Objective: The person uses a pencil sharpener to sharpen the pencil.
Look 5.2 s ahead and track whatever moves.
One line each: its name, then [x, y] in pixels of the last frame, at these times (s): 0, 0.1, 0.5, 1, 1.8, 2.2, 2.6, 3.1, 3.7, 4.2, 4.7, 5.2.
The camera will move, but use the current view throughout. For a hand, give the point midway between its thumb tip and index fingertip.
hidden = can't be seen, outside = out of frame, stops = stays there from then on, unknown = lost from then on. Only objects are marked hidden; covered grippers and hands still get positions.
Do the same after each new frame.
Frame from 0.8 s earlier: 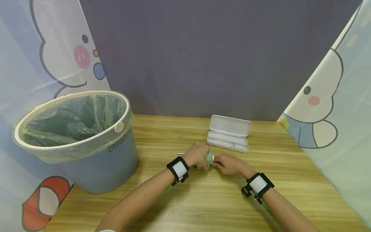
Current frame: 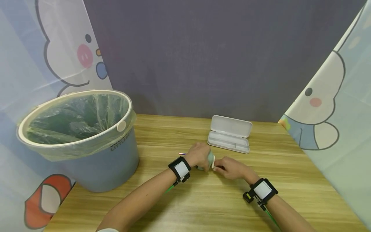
white pencil sharpener crank handle: [214, 164] [214, 165] [214, 165] [214, 165] [215, 164] [215, 162] [215, 161] [216, 156] [215, 152] stops
right hand: [216, 174] [216, 175] [218, 175] [220, 175] [219, 173] [219, 171] [219, 169] [220, 163] [220, 155] [220, 155] [219, 154] [217, 158]

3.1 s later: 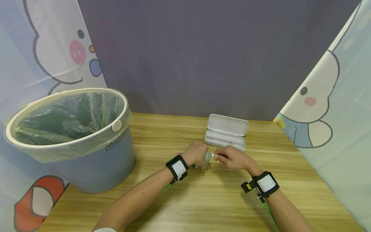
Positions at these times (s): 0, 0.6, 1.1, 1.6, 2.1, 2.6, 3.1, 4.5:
white pencil sharpener crank handle: [214, 155] [212, 151] [212, 150] [212, 151] [211, 152] [212, 157] [212, 159] [211, 164]
right hand: [217, 162] [217, 154] [217, 154] [216, 154] [215, 157] [212, 164] [213, 168] [214, 174]

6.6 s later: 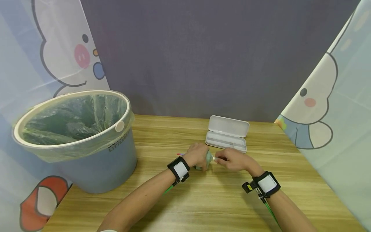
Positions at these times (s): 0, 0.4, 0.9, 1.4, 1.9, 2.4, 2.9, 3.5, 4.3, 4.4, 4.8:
right hand: [219, 165] [219, 163] [218, 158] [218, 156] [217, 155] [216, 155] [216, 155] [216, 157] [215, 166] [214, 168] [215, 171]

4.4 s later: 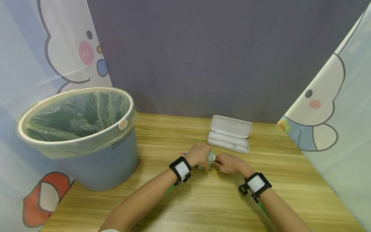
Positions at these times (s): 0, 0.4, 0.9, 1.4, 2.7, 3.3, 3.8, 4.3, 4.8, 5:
right hand: [216, 168] [217, 171] [216, 173] [216, 173] [221, 170] [222, 164] [221, 160] [222, 159] stops

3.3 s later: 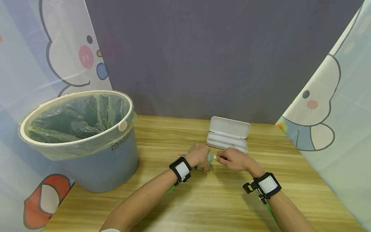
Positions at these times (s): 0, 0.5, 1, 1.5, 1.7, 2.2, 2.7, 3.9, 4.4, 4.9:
right hand: [220, 164] [220, 160] [220, 159] [220, 157] [220, 157] [219, 155] [219, 155] [215, 167] [216, 170] [216, 171]

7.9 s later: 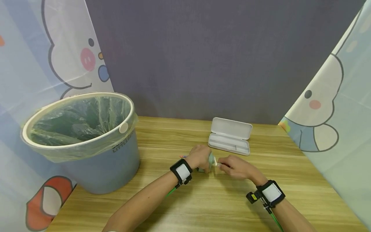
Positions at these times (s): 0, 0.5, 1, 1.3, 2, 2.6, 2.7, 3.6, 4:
white pencil sharpener crank handle: [216, 163] [217, 161] [217, 157] [217, 155] [216, 153] [216, 153] [216, 153] [215, 157] [215, 160]
right hand: [221, 171] [221, 167] [221, 163] [222, 162] [221, 157] [220, 156] [220, 156] [217, 162] [218, 165]

